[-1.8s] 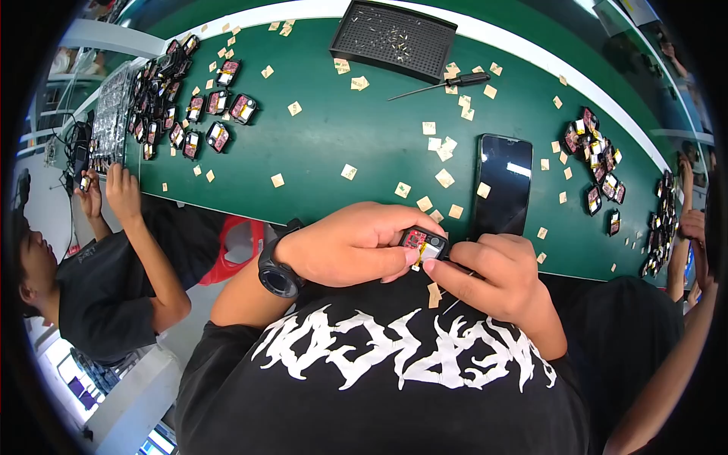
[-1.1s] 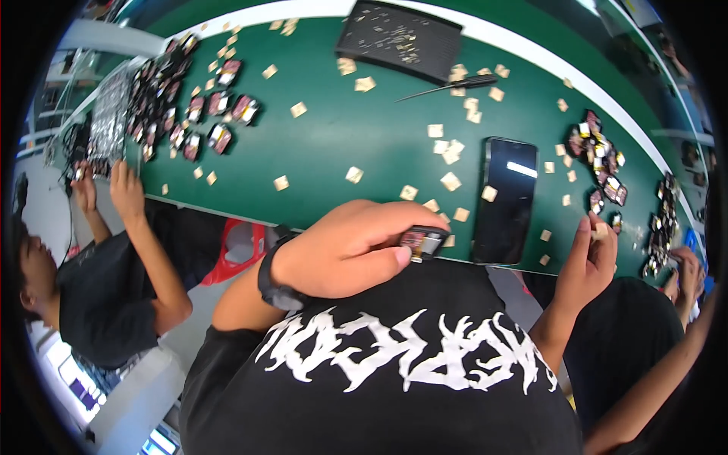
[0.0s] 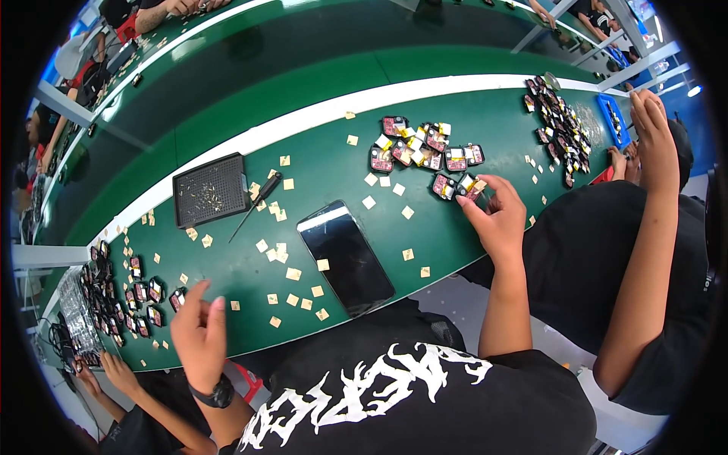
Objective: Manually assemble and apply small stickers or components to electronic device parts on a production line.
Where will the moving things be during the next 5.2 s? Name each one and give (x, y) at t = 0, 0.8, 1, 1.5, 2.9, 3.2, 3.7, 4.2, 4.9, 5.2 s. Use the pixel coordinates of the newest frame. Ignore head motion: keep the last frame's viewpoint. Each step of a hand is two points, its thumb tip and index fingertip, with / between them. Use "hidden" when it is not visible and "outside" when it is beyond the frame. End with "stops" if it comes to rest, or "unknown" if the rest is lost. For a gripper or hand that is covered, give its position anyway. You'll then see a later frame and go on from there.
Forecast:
black module with red circuit board: (472, 188) (469, 158) (467, 160) (460, 166) (183, 308) (173, 302) (168, 318) (161, 319) stops
black module with red circuit board: hidden hidden hidden hidden (323, 240) (275, 299) (252, 312) (226, 313) (212, 284) (203, 285)
black module with red circuit board: hidden hidden hidden hidden hidden hidden hidden hidden (440, 148) (406, 158)
left hand: (217, 302)/(204, 285) (321, 289)/(322, 270) (367, 270)/(370, 250) (420, 204)/(425, 200) (191, 303)/(179, 295) (177, 295)/(160, 285) (169, 310)/(141, 300) (232, 314)/(227, 301) (212, 293)/(195, 271) (244, 291)/(224, 249)
right hand: (463, 201)/(479, 181) (463, 175)/(473, 148) (458, 177)/(459, 149) (456, 183)/(452, 161) (327, 261)/(305, 228) (280, 323)/(240, 294) (262, 337)/(225, 301) (316, 250)/(318, 217) (440, 152)/(448, 123) (404, 182)/(411, 138)

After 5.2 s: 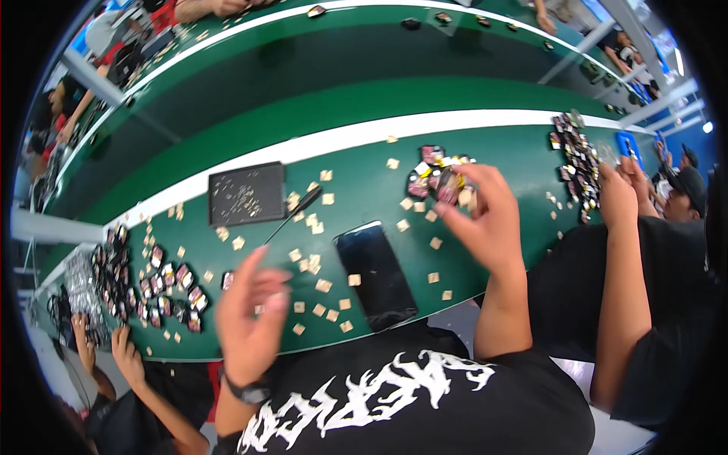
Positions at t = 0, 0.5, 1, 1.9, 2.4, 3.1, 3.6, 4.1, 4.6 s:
black module with red circuit board: (449, 187) (340, 272) (292, 288) (298, 300) (305, 302) (314, 302) (316, 300) (328, 312) (311, 311)
left hand: (281, 293)/(264, 249) (346, 286)/(342, 248) (288, 301)/(286, 268) (286, 310)/(297, 285) (301, 316)/(307, 283) (310, 311)/(319, 282) (314, 313)/(322, 280) (316, 333)/(326, 287) (307, 324)/(314, 295)
right hand: (445, 209)/(457, 169) (386, 276)/(389, 265) (339, 288)/(340, 283) (322, 310)/(331, 301) (320, 307)/(319, 291) (333, 311)/(331, 302) (327, 307)/(323, 297) (326, 317)/(336, 304) (418, 255)/(416, 240)

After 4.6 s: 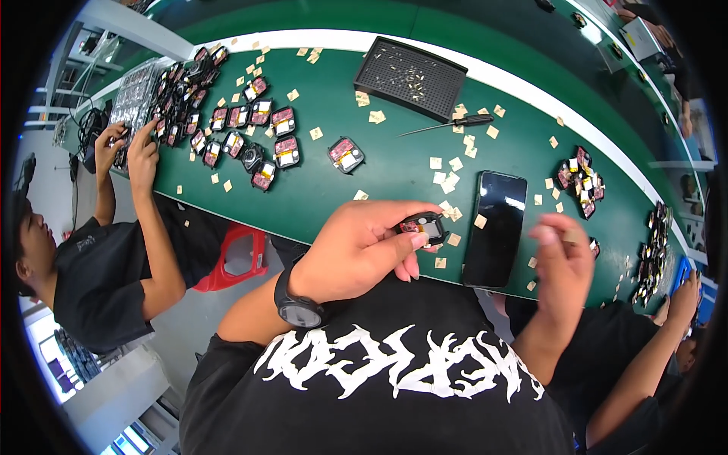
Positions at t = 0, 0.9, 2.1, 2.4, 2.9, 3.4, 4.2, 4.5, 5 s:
black module with red circuit board: (423, 229) (314, 112) stops
black module with red circuit board: (594, 247) (592, 253) (447, 220) (405, 208) (248, 131) (266, 139) stops
black module with red circuit board: hidden hidden hidden hidden (586, 202) (583, 224) (470, 210) (457, 217) (452, 225)
left hand: (419, 240)/(438, 213) (312, 117)/(308, 108) (442, 219)/(460, 204) (392, 205)/(404, 189) (257, 132)/(250, 119) (435, 230)/(448, 212) (485, 228)/(489, 196) (464, 231)/(474, 201) (455, 238)/(473, 209)
right hand: (543, 232)/(544, 218) (580, 248)/(595, 236) (447, 237)/(449, 246) (434, 241)/(441, 234) (574, 209)/(596, 183) (568, 226)/(584, 223) (507, 249)/(501, 219) (490, 251)/(486, 237) (476, 248)/(486, 245)

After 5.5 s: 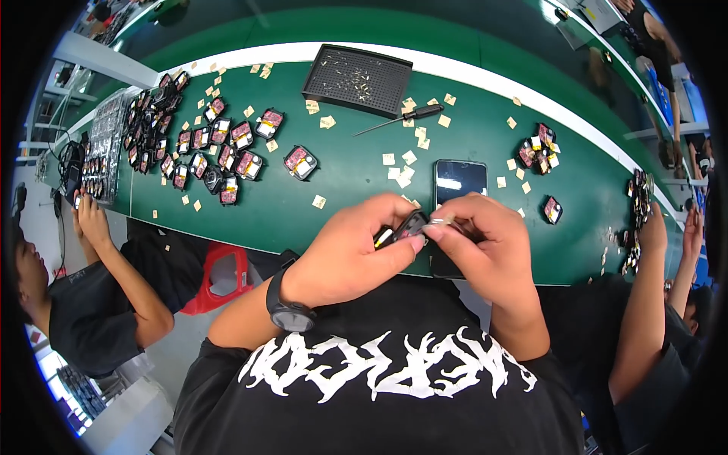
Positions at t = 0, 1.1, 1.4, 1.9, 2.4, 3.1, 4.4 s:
black module with red circuit board: (409, 226) (419, 223) (416, 230) (405, 239) (405, 242) (235, 133) (238, 136)
left hand: (415, 246)/(424, 232) (419, 235)/(426, 214) (418, 247)/(429, 223) (401, 251)/(405, 237) (383, 250)/(404, 227) (230, 143)/(229, 132) (368, 207)/(376, 153)
right hand: (430, 232)/(431, 217) (440, 224)/(443, 216) (432, 233)/(441, 219) (427, 245)/(425, 232) (428, 254)/(431, 233) (446, 234)/(450, 204) (435, 231)/(444, 242)

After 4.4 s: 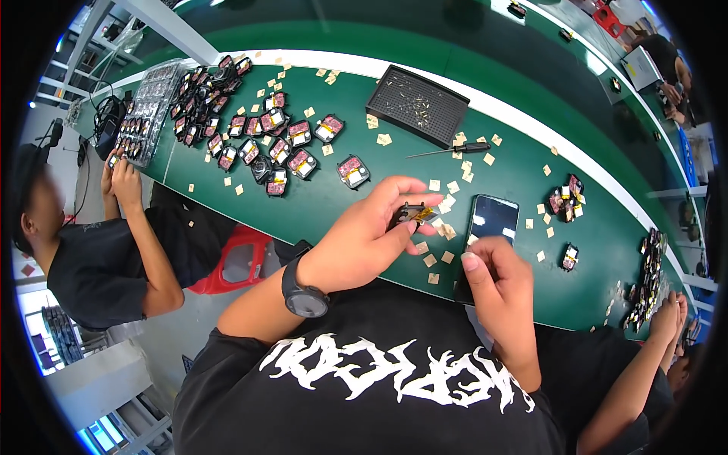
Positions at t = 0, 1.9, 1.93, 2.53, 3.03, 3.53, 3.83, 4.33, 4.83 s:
black module with red circuit board: (412, 215) (429, 245) (430, 245) (427, 246) (421, 245) (423, 245) (428, 250) (428, 255) (430, 266)
left hand: (411, 224)/(425, 177) (421, 252)/(443, 219) (421, 252)/(442, 218) (416, 250)/(431, 227) (420, 254)/(436, 227) (420, 255)/(436, 235) (418, 261)/(439, 234) (420, 267)/(448, 238) (417, 275)/(440, 257)
right hand: (466, 257)/(471, 268) (448, 264)/(468, 272) (446, 265)/(467, 272) (439, 266)/(465, 276) (427, 274)/(442, 251) (441, 261)/(443, 250) (439, 263)/(439, 254) (434, 260)/(441, 253) (435, 269)/(439, 272)

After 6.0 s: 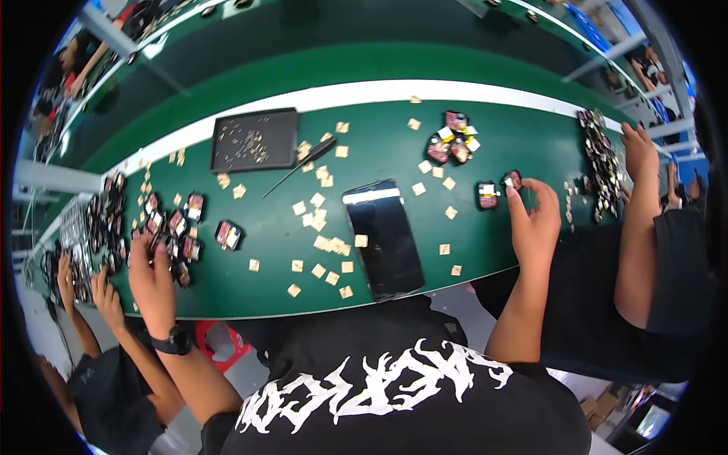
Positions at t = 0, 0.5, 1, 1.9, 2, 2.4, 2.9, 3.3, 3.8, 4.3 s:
black module with red circuit board: (157, 243) (147, 232) hidden hidden hidden hidden hidden hidden hidden hidden
black module with red circuit board: (487, 195) (487, 195) (487, 195) (430, 223) (375, 251) (211, 239) (189, 213) (182, 219) (174, 228) (174, 228)
black module with red circuit board: (513, 182) (512, 186) (517, 188) (436, 225) (383, 254) (220, 240) (194, 210) (192, 209) stops
bunch of black modules with red circuit boards: (454, 139) (454, 139) (454, 139) (454, 139) (454, 139) (454, 139) (452, 147) (464, 145) (377, 243) (333, 265)
left hand: (157, 247)/(152, 238) (152, 232)/(145, 231) (201, 226)/(191, 214) (360, 251)/(375, 228) (345, 242)/(374, 225) (221, 240)/(211, 215) (191, 216)/(191, 199) (233, 222)/(221, 195) (353, 174)/(400, 175) (311, 203)/(352, 197)
right hand: (515, 190)/(526, 182) (508, 193)/(517, 175) (506, 194)/(521, 177) (417, 237)/(435, 202) (367, 279)/(374, 229) (458, 178)/(455, 118) (440, 169)/(453, 137) (441, 164)/(464, 139) (364, 286)/(361, 233) (366, 358)/(344, 288)

